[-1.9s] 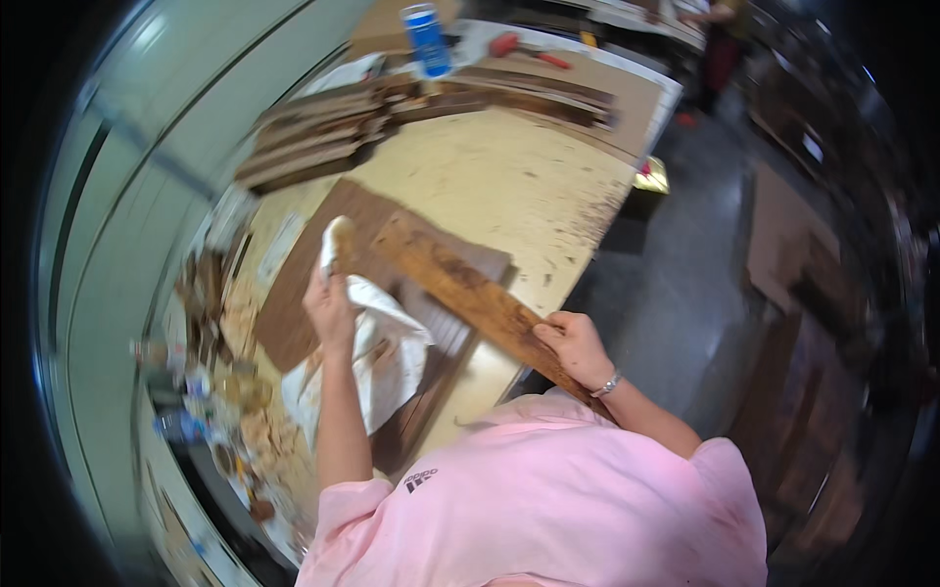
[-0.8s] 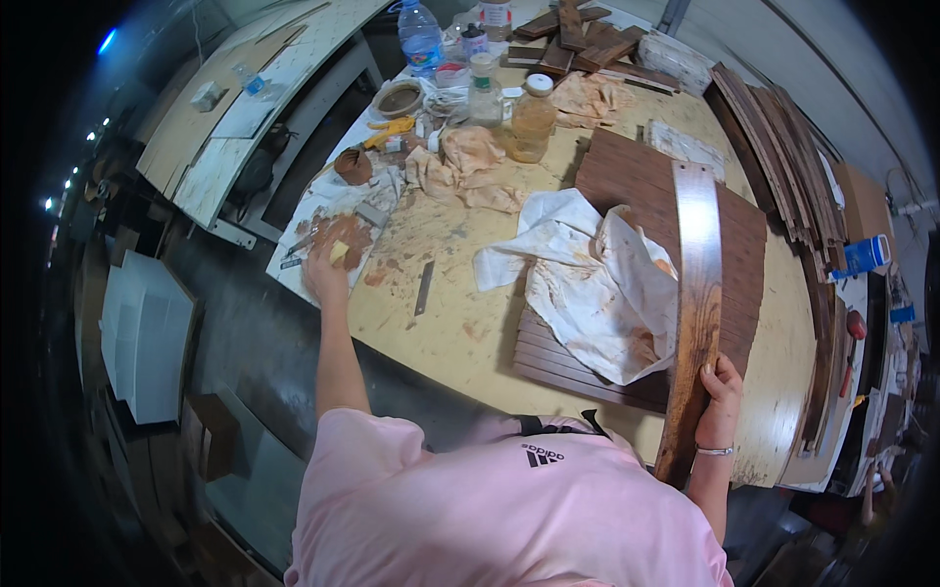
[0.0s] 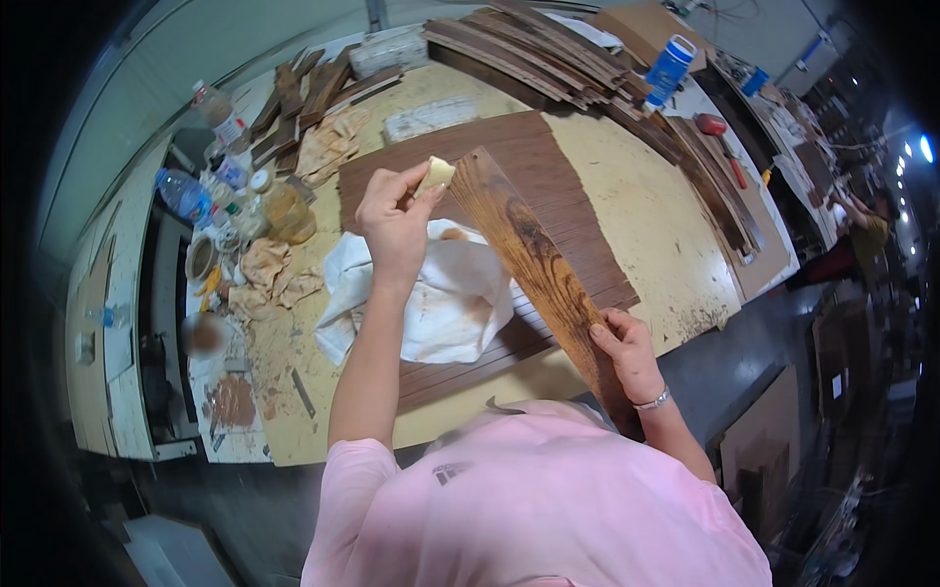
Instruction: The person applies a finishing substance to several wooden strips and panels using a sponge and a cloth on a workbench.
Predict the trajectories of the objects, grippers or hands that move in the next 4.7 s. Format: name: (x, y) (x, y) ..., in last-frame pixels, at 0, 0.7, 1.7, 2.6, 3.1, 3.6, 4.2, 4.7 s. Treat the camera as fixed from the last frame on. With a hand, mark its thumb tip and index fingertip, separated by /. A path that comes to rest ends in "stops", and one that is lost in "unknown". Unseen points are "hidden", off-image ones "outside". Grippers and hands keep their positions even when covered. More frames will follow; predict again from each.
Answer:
small yellow sponge: (438, 173) (616, 371) (663, 318) (422, 174) (309, 345) (471, 326) (359, 275) (368, 323)
brown wooden strip: (546, 279) (598, 242) (602, 258) (582, 279) (633, 253) (643, 254) stops
brown wooden strip: hidden hidden hidden hidden (515, 363) (515, 363) (520, 367) (525, 380)
left hand: (435, 192)/(430, 166) (593, 375)/(603, 356) (622, 322)/(640, 300) (408, 192)/(403, 176) (307, 356)/(297, 346) (467, 354)/(463, 334) (347, 285)/(342, 271) (356, 337)/(349, 320)
right hand: (591, 330)/(584, 325) (624, 274)/(616, 275) (600, 233)/(589, 247) (615, 294)/(606, 315) (653, 261)/(657, 268) (568, 345)/(574, 328) (565, 351)/(566, 339) (558, 375)/(576, 364)

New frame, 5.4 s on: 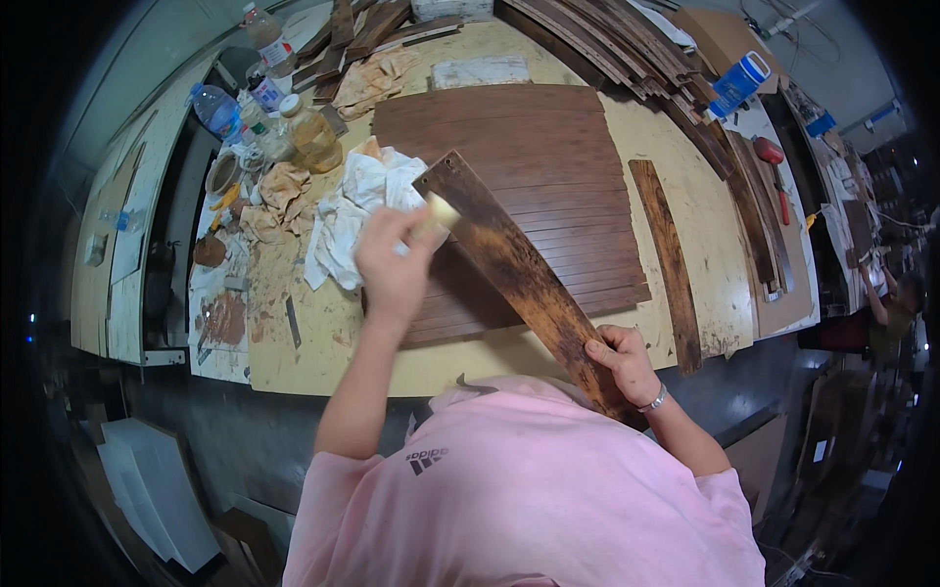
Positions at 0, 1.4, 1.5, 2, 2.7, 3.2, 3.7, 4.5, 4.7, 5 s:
stained white cloth: (360, 205) (360, 205) (360, 205) (360, 205) (360, 205) (360, 205) (374, 213) (412, 223) (442, 264) (385, 204)
small yellow sponge: (439, 214) (617, 367) (620, 336) (403, 126) (416, 170) (262, 319) (257, 330) stops
brown wooden strip: (532, 286) (597, 199) (581, 209) (522, 264) (521, 282) (525, 322) (550, 301) (536, 331) (545, 331) (571, 281)
left hand: (432, 232)/(427, 207) (589, 376)/(614, 354) (592, 344)/(612, 320) (401, 139)/(396, 123) (412, 189)/(408, 163) (269, 324)/(256, 314) (384, 225)/(360, 197) (386, 197)/(385, 192) (460, 264)/(454, 249) (355, 156)/(349, 127)
right hand: (584, 342)/(586, 354) (592, 183)/(581, 206) (573, 195)/(563, 217) (562, 288)/(559, 326) (591, 339)/(614, 348) (590, 377)/(617, 379) (603, 355)/(601, 361) (597, 391)/(613, 388) (597, 382)/(616, 377) (611, 335)/(598, 321)

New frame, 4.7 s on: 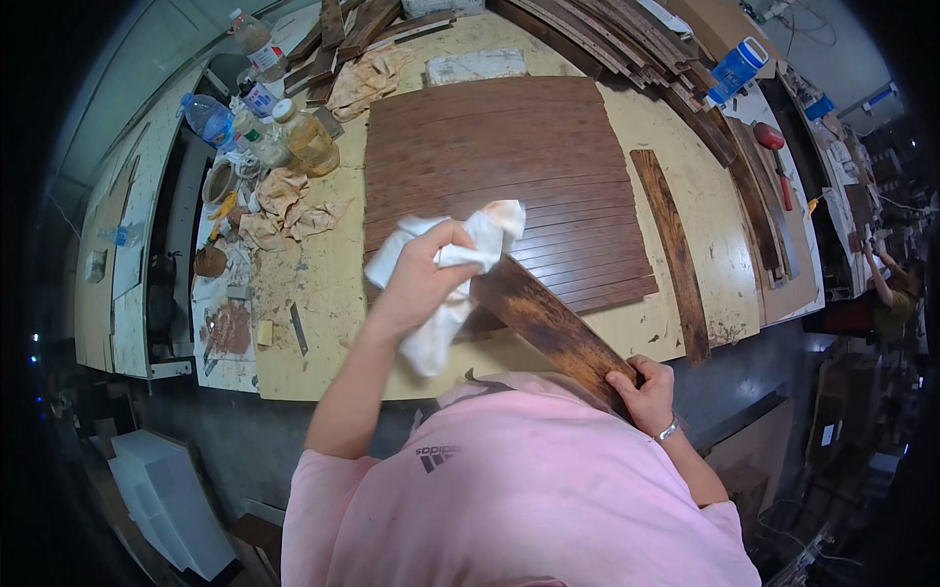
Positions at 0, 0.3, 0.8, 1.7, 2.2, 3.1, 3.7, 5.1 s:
stained white cloth: (452, 264) (390, 206) (622, 310) (431, 169) (376, 240) (329, 216) stops
small yellow sponge: (264, 333) (264, 333) (264, 333) (264, 333) (264, 333) (264, 332) (264, 331) (486, 206)
brown wooden strip: (555, 326) (580, 276) (646, 160) (619, 254) (671, 246) (678, 258) stops
brown wooden strip: (514, 324) (514, 324) (514, 324) (514, 324) (514, 324) (514, 324) (514, 338) (538, 250)
left hand: (469, 262)/(463, 247) (359, 158)/(351, 127) (584, 335)/(623, 328) (417, 127)/(416, 110) (344, 218)/(345, 199) (279, 253)/(273, 242) (256, 335)/(250, 330) (475, 223)/(472, 204)
right hand: (608, 376)/(626, 370) (622, 330)/(608, 316) (673, 165)/(627, 154) (636, 290)/(623, 284) (663, 262)/(690, 241) (563, 331)/(571, 317) (562, 351)/(574, 338) (585, 300)/(586, 319)

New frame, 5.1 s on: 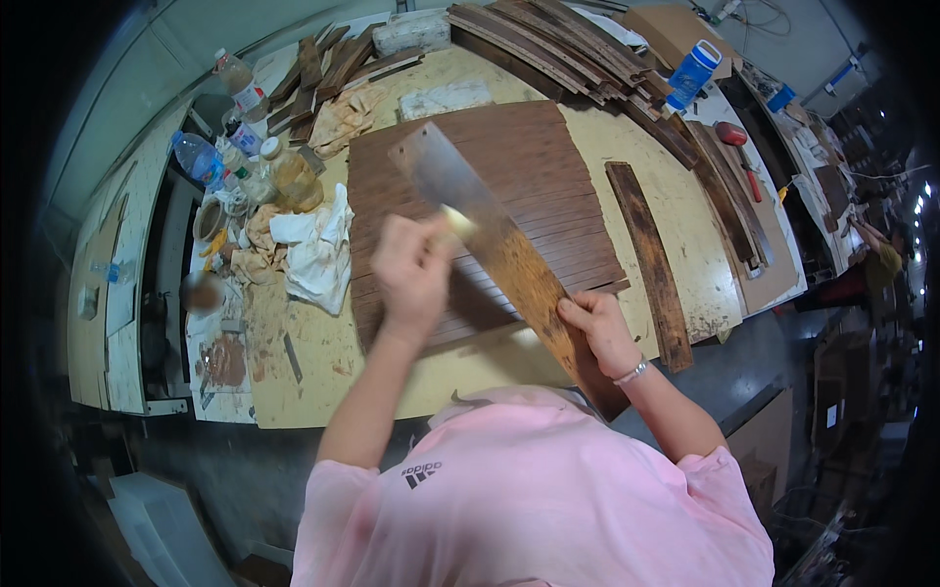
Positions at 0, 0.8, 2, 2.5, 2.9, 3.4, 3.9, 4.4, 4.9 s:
small yellow sponge: (457, 223) (551, 320) (413, 222) (407, 248) (371, 266) (346, 286) (526, 341) (587, 329) (312, 313)
brown wooden strip: (511, 264) (611, 183) (651, 249) stops
brown wooden strip: (505, 328) (505, 328) (505, 328) (502, 330) (496, 341) (512, 296) (521, 288) (563, 183) (645, 208)
left hand: (450, 242)/(445, 223) (535, 336)/(539, 308) (400, 234)/(396, 220) (391, 264)/(386, 248) (361, 282)/(351, 265) (353, 299)/(340, 284) (518, 343)/(515, 331) (567, 341)/(574, 331) (330, 318)/(317, 307)
right hand: (560, 305)/(563, 323) (603, 155)/(590, 170) (652, 280)/(679, 267) (543, 334)/(551, 315) (522, 342)/(524, 331) (558, 329)/(567, 343) (567, 329)/(575, 346) (591, 204)/(580, 210) (647, 206)/(633, 222)

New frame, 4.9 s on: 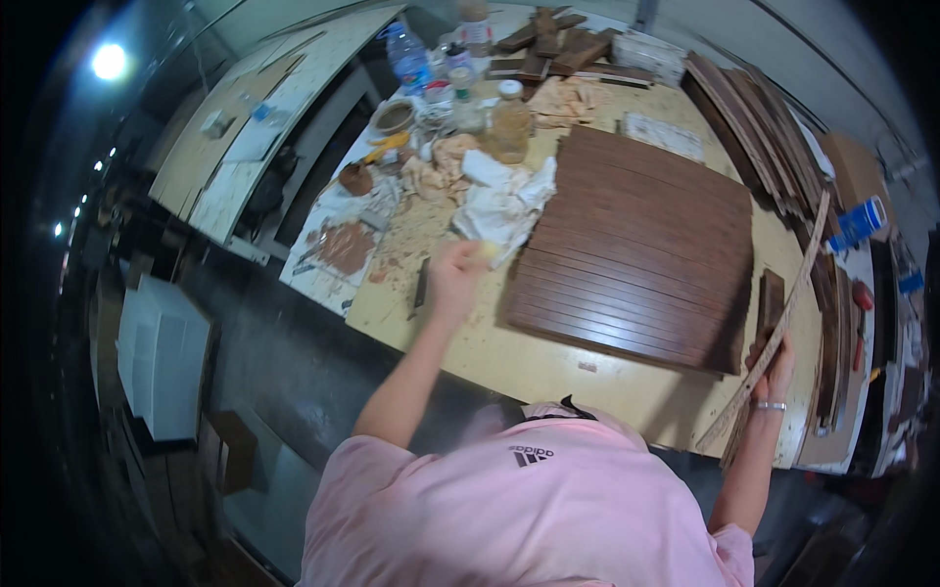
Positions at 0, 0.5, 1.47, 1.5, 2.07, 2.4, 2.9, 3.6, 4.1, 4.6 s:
stained white cloth: (504, 200) (504, 200) (504, 200) (504, 200) (504, 200) (504, 200) (504, 200) (507, 195) (718, 289) (656, 165)
small yellow sponge: (483, 254) (329, 239) (674, 339) (681, 355) (711, 352) (642, 199) (353, 241) (359, 260) stops
brown wooden strip: (781, 326) (751, 307) (703, 253) (704, 255) (676, 283) (650, 302) (645, 324) (690, 324) (681, 313) (702, 312)
left hand: (485, 267)/(478, 250) (332, 247)/(328, 239) (643, 353)/(656, 329) (648, 366)/(664, 345) (678, 349)/(690, 337) (617, 211)/(618, 199) (360, 247)/(353, 237) (496, 215)/(491, 206) (676, 303)/(690, 258) (620, 147)/(626, 119)
right hand: (786, 325)/(770, 333) (764, 306)/(744, 319) (695, 227)/(686, 240) (695, 227)/(686, 240) (667, 258)/(652, 280) (642, 306)/(635, 341) (672, 350)/(664, 383) (710, 362)/(704, 386) (695, 336)/(691, 331) (714, 362)/(709, 375)

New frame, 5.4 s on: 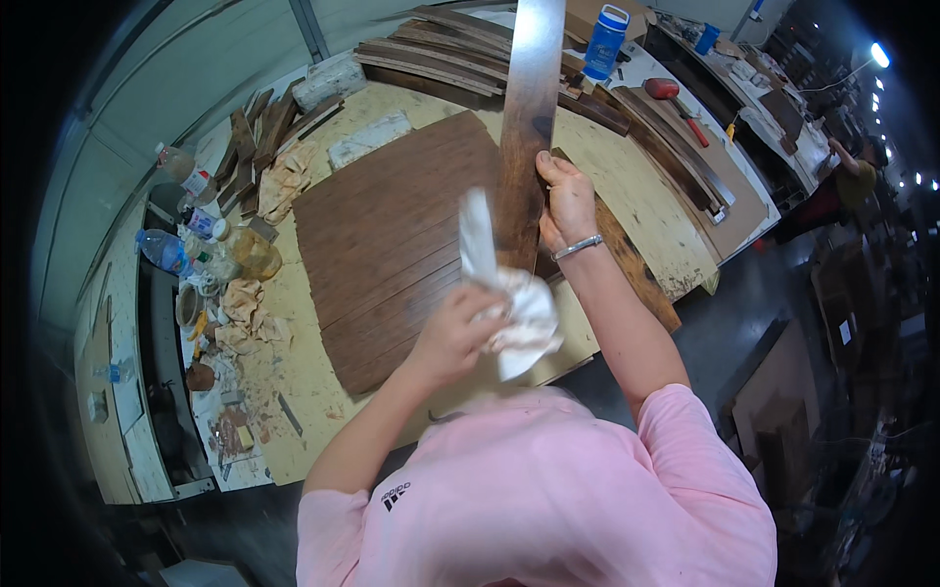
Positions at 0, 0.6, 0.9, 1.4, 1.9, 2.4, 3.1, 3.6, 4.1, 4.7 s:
stained white cloth: (511, 305) (432, 300) (438, 209) (322, 213) (506, 299) (486, 256) (377, 300) (317, 327) (283, 314) (306, 331)
brown wooden strip: (526, 154) (531, 162) (487, 275) (505, 232) (522, 197) (477, 275) (606, 231) stops
brown wooden strip: (463, 336) (463, 336) (463, 336) (463, 336) (463, 336) (463, 336) (463, 336) (467, 338) (471, 344) (464, 288)
left hand: (484, 333)/(497, 317) (424, 318)/(424, 294) (439, 244)/(450, 208) (278, 225)/(282, 201) (485, 319)/(495, 289) (466, 265)/(468, 215) (363, 312)/(348, 283) (311, 337)/(294, 315) (281, 348)/(251, 336) (254, 440)/(245, 437)
right hand: (539, 152)/(529, 153) (543, 162)/(536, 164) (497, 261)/(502, 258) (522, 252)/(492, 263) (557, 162)/(504, 182) (495, 272)/(474, 263) (599, 233)/(618, 212) (490, 337)/(491, 322) (500, 340)/(493, 324) (490, 314)/(506, 326)

